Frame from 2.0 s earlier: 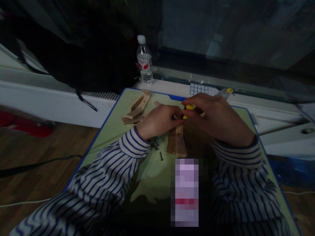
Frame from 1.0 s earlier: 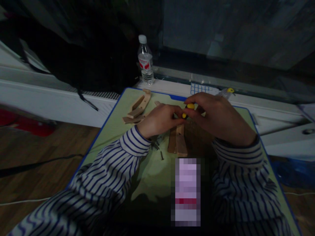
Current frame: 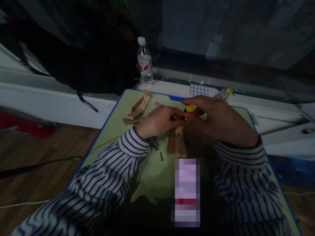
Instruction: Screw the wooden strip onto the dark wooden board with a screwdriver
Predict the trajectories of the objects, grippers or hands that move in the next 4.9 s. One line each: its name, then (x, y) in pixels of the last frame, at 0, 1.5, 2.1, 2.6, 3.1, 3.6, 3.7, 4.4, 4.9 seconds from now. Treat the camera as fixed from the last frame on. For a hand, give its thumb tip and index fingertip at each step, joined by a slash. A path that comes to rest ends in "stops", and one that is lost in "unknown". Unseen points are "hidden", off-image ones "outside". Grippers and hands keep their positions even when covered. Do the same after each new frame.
left hand: (184, 122)/(183, 120) (183, 122)/(188, 120) (183, 122)/(184, 120) (182, 122)/(186, 120) (184, 121)/(181, 120) (180, 122)/(183, 122) (176, 124)/(179, 124) (182, 165)/(187, 150) (181, 165)/(187, 145)

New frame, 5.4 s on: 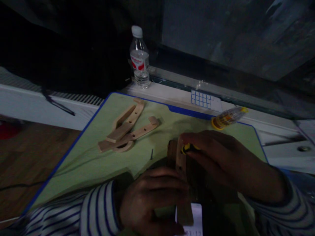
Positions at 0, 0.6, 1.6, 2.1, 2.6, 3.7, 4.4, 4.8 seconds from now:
yellow and black screwdriver: (188, 147) (193, 144) (192, 143) (196, 140) (188, 143) hidden (189, 148) (190, 145)
left hand: outside/(195, 200) (187, 233)/(194, 200) (177, 173)/(179, 164) (188, 149)/(186, 143) (187, 150)/(188, 143) (184, 147)/(181, 145) (187, 150)/(185, 142) (187, 151)/(189, 144)
right hand: (194, 154)/(179, 141) (194, 149)/(189, 136) (191, 147)/(192, 131) (191, 152)/(192, 138) (188, 144)/(188, 132) (187, 141)/(185, 129) (195, 149)/(191, 145) (195, 149)/(192, 146)

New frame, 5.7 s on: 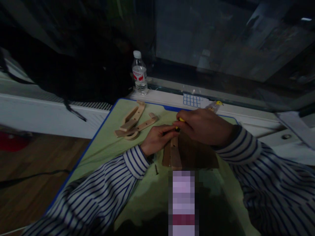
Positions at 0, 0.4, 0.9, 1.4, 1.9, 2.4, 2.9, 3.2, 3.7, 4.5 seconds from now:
left hand: (179, 134)/(182, 130) (178, 134)/(176, 130) (178, 133)/(176, 129) (177, 134)/(179, 129) (177, 134)/(180, 130) (179, 133)/(177, 134) stops
right hand: (177, 124)/(181, 123) (176, 125)/(180, 122) (183, 123)/(172, 120) (183, 127)/(171, 122) (180, 126)/(173, 120) (181, 124)/(174, 116) (180, 125)/(170, 117) (179, 124)/(172, 118) (179, 125)/(174, 119) (184, 123)/(172, 117)

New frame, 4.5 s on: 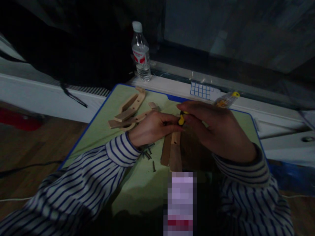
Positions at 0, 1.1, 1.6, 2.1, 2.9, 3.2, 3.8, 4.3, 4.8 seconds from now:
right hand: (189, 118)/(175, 108) (186, 119)/(176, 108) (185, 119)/(176, 109) (184, 120)/(177, 110) (188, 121)/(176, 109) (185, 120)/(176, 109) (185, 120)/(179, 109) (185, 124)/(178, 102) (186, 120)/(175, 110)

